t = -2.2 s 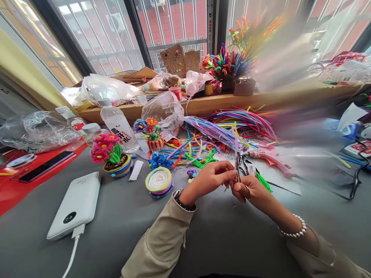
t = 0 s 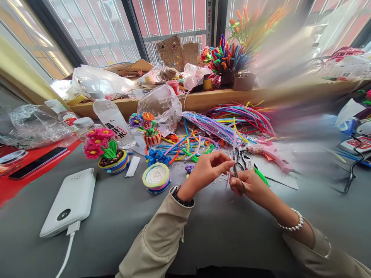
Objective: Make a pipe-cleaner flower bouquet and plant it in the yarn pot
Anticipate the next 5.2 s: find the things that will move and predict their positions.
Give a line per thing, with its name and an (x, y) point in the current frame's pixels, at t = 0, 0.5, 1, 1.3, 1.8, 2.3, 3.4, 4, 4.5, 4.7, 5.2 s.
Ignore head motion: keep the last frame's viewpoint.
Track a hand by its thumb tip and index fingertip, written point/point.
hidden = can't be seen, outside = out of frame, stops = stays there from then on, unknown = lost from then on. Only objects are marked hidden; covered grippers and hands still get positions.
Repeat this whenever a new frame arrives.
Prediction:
light pink pipe cleaner: (233, 159) (232, 166) (229, 162) (233, 166) (232, 164) (229, 164) (230, 169) (231, 173) (231, 164) stops
small metal scissors: (237, 175) (236, 175) (239, 167) (236, 174) (237, 173) (236, 171) (236, 172) (237, 174) (242, 165) (234, 179) (235, 180)
left hand: (238, 163)/(232, 167) (235, 169)/(230, 172) (234, 166)/(228, 169) (234, 171)/(230, 172) (236, 170)/(230, 172) (233, 165)/(226, 172) (232, 171)/(226, 177) (234, 176)/(226, 182) (234, 166)/(229, 173) (239, 167)/(236, 173) (236, 162)/(234, 170)
right hand: (228, 179)/(238, 197) (233, 182)/(233, 198) (232, 175)/(241, 200) (237, 188)/(223, 196) (230, 181)/(241, 200) (233, 181)/(229, 199) (235, 183)/(231, 205) (233, 182)/(234, 201) (233, 173)/(241, 199) (226, 189)/(231, 208) (232, 191)/(233, 208)

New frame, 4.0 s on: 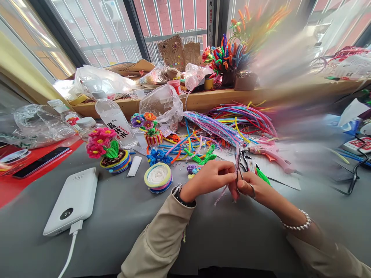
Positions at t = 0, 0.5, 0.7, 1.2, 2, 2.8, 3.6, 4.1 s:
light pink pipe cleaner: (233, 173) (233, 164) (234, 164) (233, 162) (225, 160) (228, 177) (229, 174) (225, 172)
small metal scissors: (239, 175) (244, 166) (236, 180) (238, 180) (244, 169) (240, 178) (238, 177) (238, 174)
left hand: (236, 176)/(228, 182) (237, 166)/(231, 173) (241, 167)/(238, 173) (238, 162)/(236, 170) (228, 153)/(228, 154) (237, 170)/(230, 175) (241, 162)/(231, 171) (235, 159)/(232, 169)
right hand: (236, 182)/(236, 202) (235, 173)/(243, 199) (228, 189)/(233, 209) (234, 192)/(235, 208) (229, 179)/(235, 186) (246, 187)/(226, 195) (238, 183)/(241, 198) (235, 182)/(245, 200)

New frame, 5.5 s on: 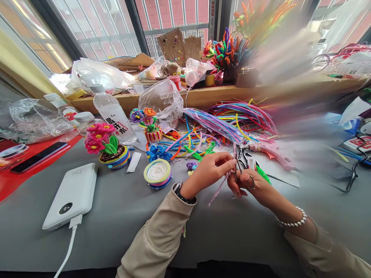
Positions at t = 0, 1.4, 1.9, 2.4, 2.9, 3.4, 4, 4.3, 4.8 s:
small metal scissors: (238, 170) (247, 161) (243, 167) (244, 163) (259, 162) (260, 161) (240, 175) (239, 176) (238, 180)
left hand: (236, 162)/(231, 172) (238, 162)/(231, 173) (241, 167)/(232, 177) (239, 161)/(236, 168) (240, 165)/(242, 170) (239, 168)/(236, 172) (242, 170)/(237, 171) stops
right hand: (244, 175)/(238, 194) (248, 165)/(245, 188) (249, 175)/(237, 194) (247, 170)/(244, 192) (242, 163)/(241, 170) (245, 157)/(240, 171) (239, 183)/(229, 197) (232, 181)/(243, 201) (230, 190)/(234, 209)

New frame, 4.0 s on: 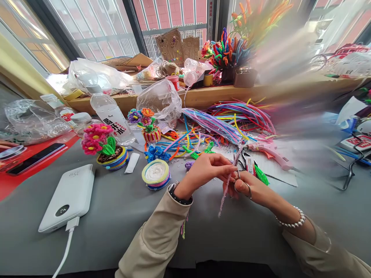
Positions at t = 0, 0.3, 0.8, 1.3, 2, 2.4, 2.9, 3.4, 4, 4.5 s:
light pink pipe cleaner: (228, 178) (230, 177) (233, 174) (233, 175) (226, 168) (225, 168) (225, 175) (224, 172) (225, 176) (225, 173)
small metal scissors: (238, 175) (237, 176) (236, 180) (240, 184) (237, 167) (235, 167) (234, 170) (234, 166) (238, 168) (237, 168)
left hand: (240, 170)/(235, 171) (241, 168)/(235, 171) (240, 169)/(237, 170) (242, 169)/(236, 170) (233, 158)/(230, 163) (234, 157)/(227, 164) (236, 161)/(229, 167) (233, 157)/(228, 164) (237, 164)/(232, 170) (237, 162)/(233, 164)
right hand: (237, 183)/(227, 197) (230, 181)/(241, 201) (228, 190)/(232, 209) (242, 196)/(240, 218) (244, 183)/(229, 191) (242, 181)/(231, 191) (239, 183)/(237, 195) (240, 178)/(230, 191) (241, 180)/(234, 192) (241, 177)/(238, 192)

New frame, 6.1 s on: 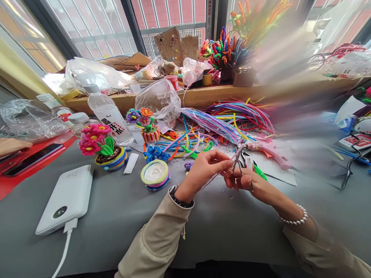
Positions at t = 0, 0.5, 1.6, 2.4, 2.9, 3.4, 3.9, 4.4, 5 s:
light pink pipe cleaner: (223, 169) (224, 171) (227, 181) (223, 161) (225, 159) (219, 157) (223, 161) stops
small metal scissors: (238, 164) (234, 168) (237, 172) (239, 171) (245, 169) (236, 170) (230, 185) (229, 181) (229, 182)
left hand: (237, 163)/(231, 165) (237, 164)/(229, 163) (236, 165)/(231, 170) (225, 152)/(222, 155) (222, 150)/(223, 148) (218, 146)/(215, 147) (224, 153)/(223, 154) (222, 149)/(219, 153) (222, 151)/(221, 153)
right hand: (246, 177)/(232, 189) (237, 182)/(233, 190) (236, 180)/(235, 193) (224, 187)/(228, 194) (225, 183)/(234, 199) (228, 183)/(229, 200) (238, 202)/(229, 212) (231, 195)/(242, 213) (232, 203)/(231, 208)

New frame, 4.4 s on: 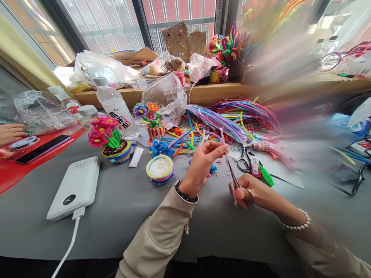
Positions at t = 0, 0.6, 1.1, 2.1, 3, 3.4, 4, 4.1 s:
light pink pipe cleaner: (226, 158) (227, 158) (233, 164) (228, 160) (240, 173) (226, 157) (233, 154) (232, 155)
small metal scissors: (234, 179) (234, 180) (236, 180) (234, 177) (242, 183) (247, 163) (259, 162) (258, 162)
left hand: (228, 147)/(225, 150) (229, 148)/(227, 150) (236, 153)/(232, 155) (230, 147)/(227, 151) (245, 166)/(243, 170) (225, 144)/(225, 148) (228, 146)/(231, 146) (226, 144)/(229, 146)
right hand: (236, 192)/(246, 211) (238, 200)/(235, 206) (244, 201)/(230, 205) (232, 188)/(244, 205) (241, 195)/(241, 213) (232, 173)/(232, 180) (244, 167)/(248, 182) (243, 167)/(247, 182)

